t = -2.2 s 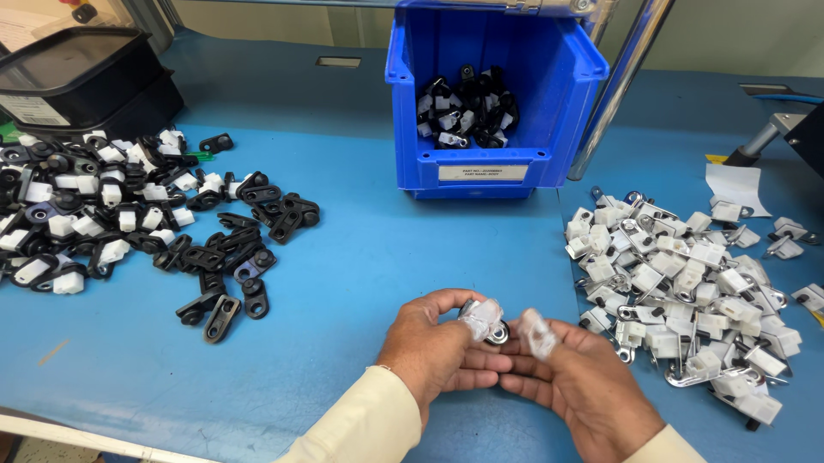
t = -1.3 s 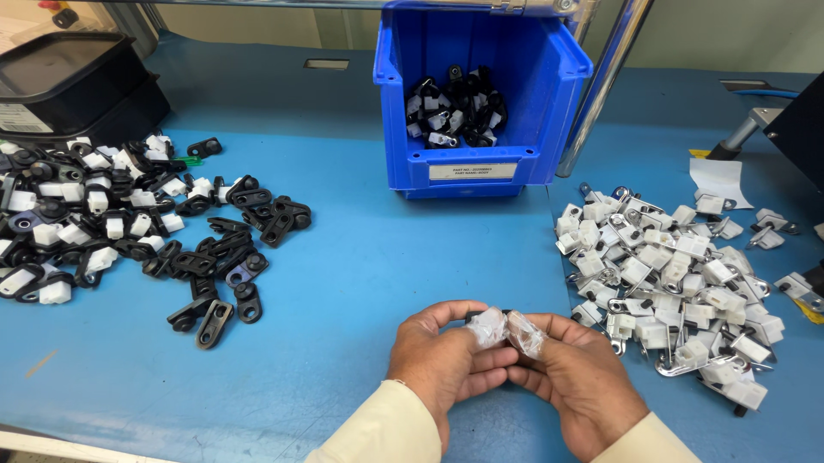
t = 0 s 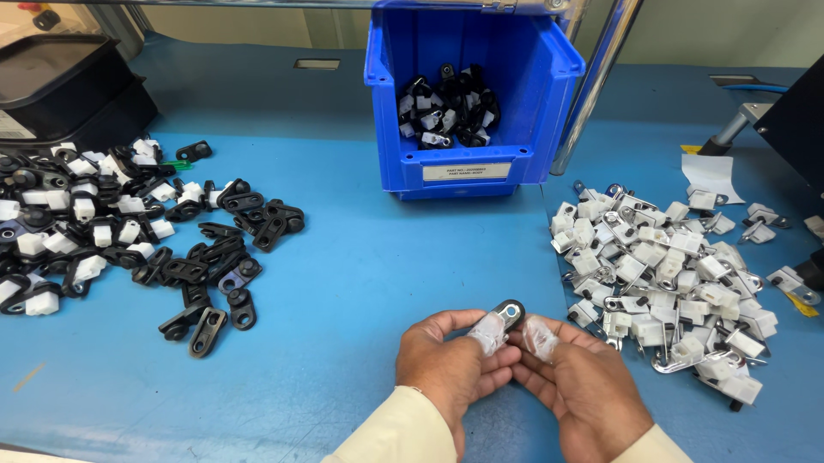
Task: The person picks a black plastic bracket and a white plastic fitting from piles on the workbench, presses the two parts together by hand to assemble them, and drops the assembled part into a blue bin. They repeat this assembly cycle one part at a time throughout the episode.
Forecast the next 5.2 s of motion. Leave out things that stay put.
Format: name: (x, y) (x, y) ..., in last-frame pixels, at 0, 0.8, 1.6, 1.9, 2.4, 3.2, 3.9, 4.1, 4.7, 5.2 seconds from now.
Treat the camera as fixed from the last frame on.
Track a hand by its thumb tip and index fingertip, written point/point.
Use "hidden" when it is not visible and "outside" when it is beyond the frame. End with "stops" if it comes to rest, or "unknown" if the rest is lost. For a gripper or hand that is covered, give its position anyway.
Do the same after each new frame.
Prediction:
assembled black bracket with white fitting: (503, 319) (502, 326) (494, 331) (467, 125) hidden hidden hidden hidden hidden hidden
black plastic bracket: hidden hidden hidden hidden hidden (288, 215) (409, 329) (419, 349) (436, 360) (475, 370)
white plastic fitting with metal plate: hidden hidden hidden hidden hidden (583, 314) (515, 336) (516, 342) (505, 348) (483, 347)
left hand: (492, 325)/(493, 321) (486, 336)/(494, 337) (476, 355)/(484, 333) (428, 332)/(416, 316) (228, 229)/(235, 201) (279, 219)/(278, 203) (391, 329)/(387, 325) (403, 356)/(400, 354) (429, 341)/(421, 343) (452, 353)/(449, 355)
right hand: (537, 329)/(520, 327) (528, 334)/(510, 340) (530, 323)/(512, 325) (508, 160)/(505, 131) (572, 349)/(558, 302) (590, 335)/(591, 296) (527, 345)/(515, 308) (521, 358)/(518, 317) (507, 360)/(510, 326) (483, 357)/(491, 319)

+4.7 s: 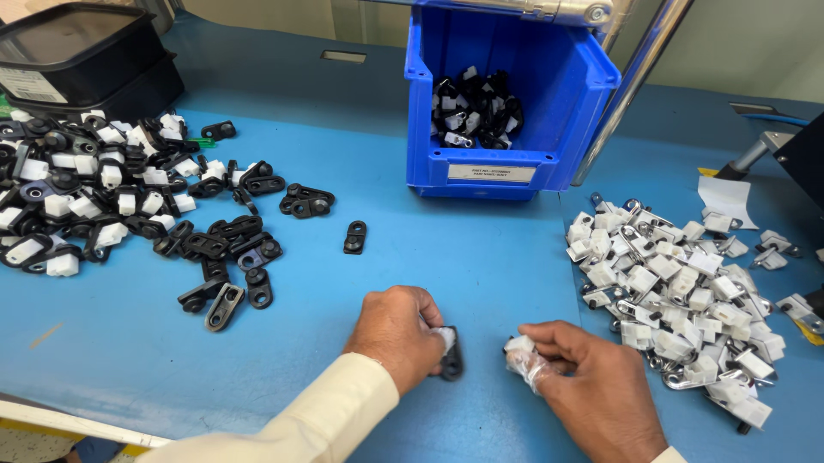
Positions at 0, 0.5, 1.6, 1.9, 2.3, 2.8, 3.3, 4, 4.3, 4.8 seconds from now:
black plastic bracket: (451, 354) (489, 366) (482, 347) (480, 347) (482, 344) (472, 341) (490, 342) (489, 354) (478, 349) (475, 342)
white plastic fitting with metal plate: (518, 349) (497, 345) (493, 342) (493, 339) (492, 339) (483, 333) (496, 331) (494, 342) (487, 343) (476, 333)
left hand: (445, 335)/(436, 336) (468, 348)/(465, 350) (480, 365)/(471, 334) (475, 373)/(465, 350) (473, 367)/(472, 358) (474, 368)/(469, 322) (493, 371)/(492, 322) (495, 375)/(491, 330) (482, 369)/(479, 327) (479, 354)/(466, 317)
right hand: (519, 360)/(524, 327) (498, 355)/(507, 319) (500, 345)/(497, 319) (511, 346)/(495, 320) (502, 335)/(493, 328) (494, 329)/(492, 325) (510, 340)/(509, 357) (508, 347)/(497, 356) (511, 345)/(494, 352) (521, 358)/(509, 357)

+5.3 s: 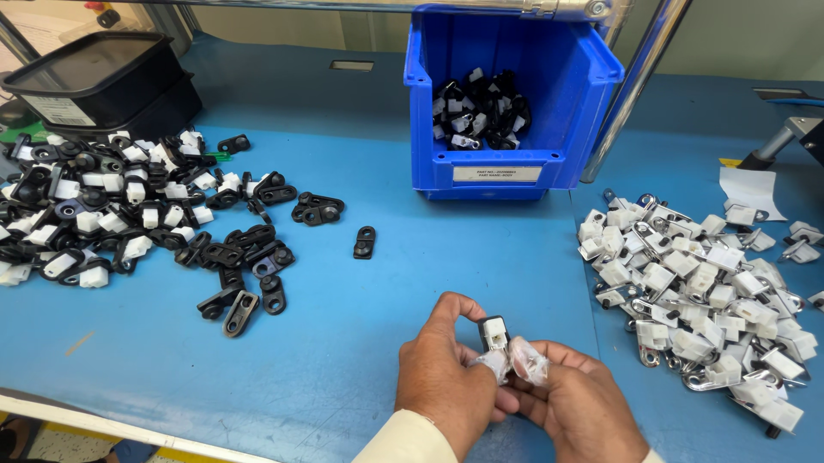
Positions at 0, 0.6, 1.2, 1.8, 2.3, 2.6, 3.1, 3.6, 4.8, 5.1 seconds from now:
black plastic bracket: (494, 342) (495, 336) (485, 332) (504, 343) (506, 338) (502, 331) (508, 332) (498, 336) hidden hidden
white plastic fitting with metal plate: (494, 336) (492, 329) (479, 326) (497, 344) (502, 341) (499, 339) (501, 338) (493, 340) hidden hidden
black plastic bracket: (364, 242) (364, 242) (364, 242) (364, 242) (364, 242) (364, 242) (364, 242) (364, 242) (360, 242) (401, 267)
left hand: (495, 362)/(485, 320) (490, 355)/(479, 315) (485, 352)/(468, 317) (487, 345)/(493, 323) (496, 348)/(493, 322) (491, 345)/(489, 322) (495, 343)/(489, 325) (476, 332)/(488, 341) (360, 261)/(356, 236) (381, 272)/(390, 270)
right hand: (521, 347)/(506, 353) (526, 343)/(511, 349) (522, 341)/(503, 346) (544, 321)/(523, 340) (557, 315)/(529, 339) (528, 335)/(515, 347) (526, 348)/(514, 343) (528, 345)/(514, 338) (553, 257)/(547, 235) (541, 256)/(539, 245)

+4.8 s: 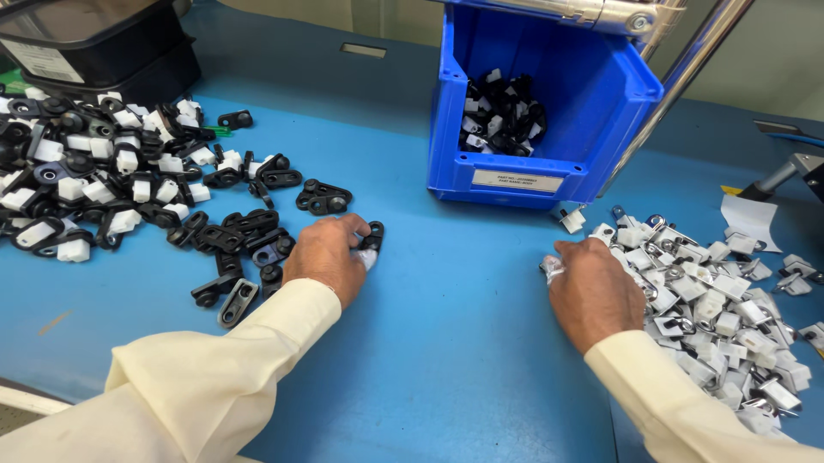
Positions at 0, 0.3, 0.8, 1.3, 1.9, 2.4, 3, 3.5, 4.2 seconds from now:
black plastic bracket: (372, 239) (413, 269) (452, 320) (454, 322) (485, 336) (478, 333) (482, 327) (493, 338) hidden
white plastic fitting with metal plate: (550, 266) (554, 271) (542, 293) (509, 321) (498, 334) (491, 337) (505, 328) stops
left hand: (368, 259)/(366, 232) (391, 273)/(399, 271) (420, 299)/(418, 301) (437, 314)/(430, 309) (476, 335)/(468, 333) (469, 342)/(470, 329) (479, 341)/(479, 318) (496, 341)/(475, 339) (485, 339)/(464, 335)
right hand: (566, 272)/(560, 249) (555, 270)/(553, 258) (551, 308)/(550, 271) (515, 329)/(519, 303) (497, 343)/(505, 309) (500, 351)/(492, 309) (518, 331)/(500, 308) (501, 326)/(495, 313) (498, 331)/(492, 311)

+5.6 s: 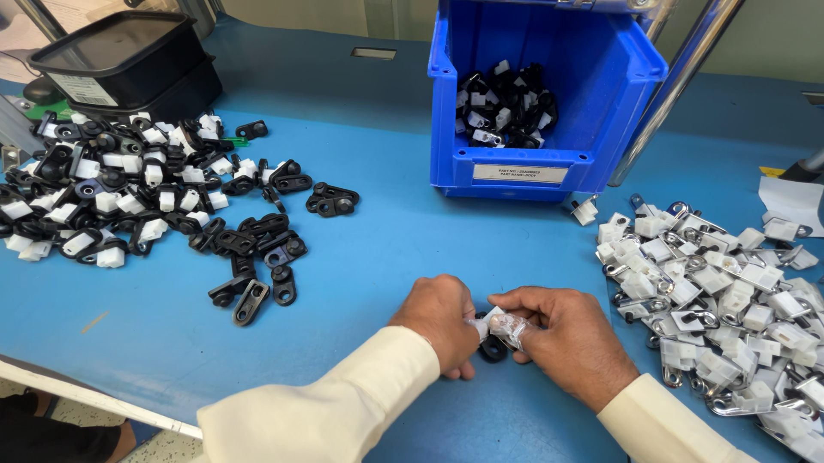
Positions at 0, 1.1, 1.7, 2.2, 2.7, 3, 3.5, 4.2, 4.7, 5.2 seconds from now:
white plastic fitting with metal plate: (496, 320) (497, 315) (496, 322) (501, 334) (491, 329) (495, 326) (500, 340) (489, 327) (487, 326) (487, 320)
left hand: (472, 331)/(466, 328) (482, 344)/(477, 340) (477, 357)/(480, 352) (478, 376)/(488, 373) (483, 352)/(489, 358) (496, 353)/(502, 358) (507, 363)/(499, 361) (490, 351)/(490, 347) (494, 346)/(490, 346) (482, 352)/(492, 339)
right hand: (506, 324)/(493, 302) (509, 309)/(494, 304) (505, 317)/(496, 325) (506, 319)/(501, 328) (518, 318)/(506, 318) (531, 320)/(517, 350) (521, 350)/(508, 352) (517, 345)/(502, 351) (529, 329)/(503, 344) (533, 337)/(506, 340)

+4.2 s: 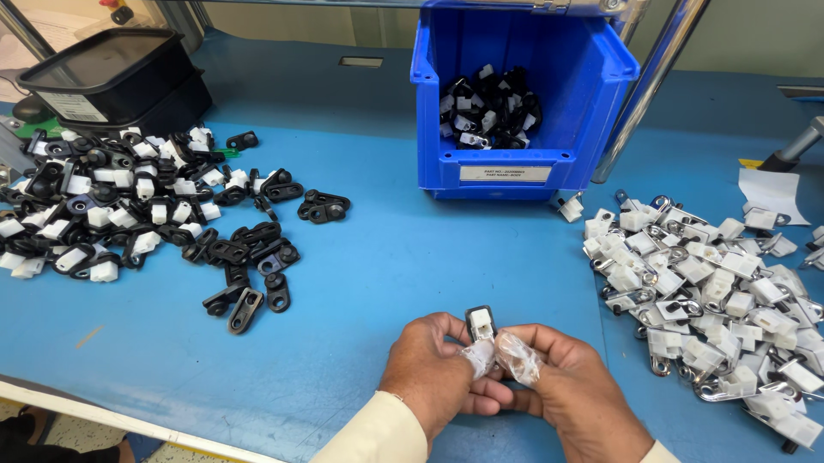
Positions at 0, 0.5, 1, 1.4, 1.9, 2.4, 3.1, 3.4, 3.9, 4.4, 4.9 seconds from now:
black plastic bracket: (482, 333) (482, 330) (484, 325) (491, 320) (497, 339) (503, 324) (507, 323) (507, 323) (504, 322) (511, 325) (511, 327)
white plastic fitting with metal plate: (482, 324) (479, 323) (479, 317) (485, 312) (495, 339) (500, 333) (502, 329) (502, 326) (499, 324) (504, 330) (506, 330)
left hand: (482, 347)/(483, 344) (486, 342)/(482, 343) (475, 349)/(484, 335) (487, 338)/(490, 332) (477, 361)/(488, 322) (496, 331)/(502, 315) (499, 326)/(497, 318) (485, 331)/(491, 321) (483, 327)/(489, 316) (491, 320)/(503, 335) (490, 333)/(497, 329)
right hand: (509, 340)/(495, 347) (520, 324)/(496, 340) (525, 331)/(499, 336) (525, 329)/(503, 333) (529, 342)/(512, 343) (532, 325)/(520, 333) (531, 331)/(519, 333) (534, 334)/(514, 342) (533, 338)/(514, 336) (525, 327)/(512, 338) (522, 344)/(509, 342)

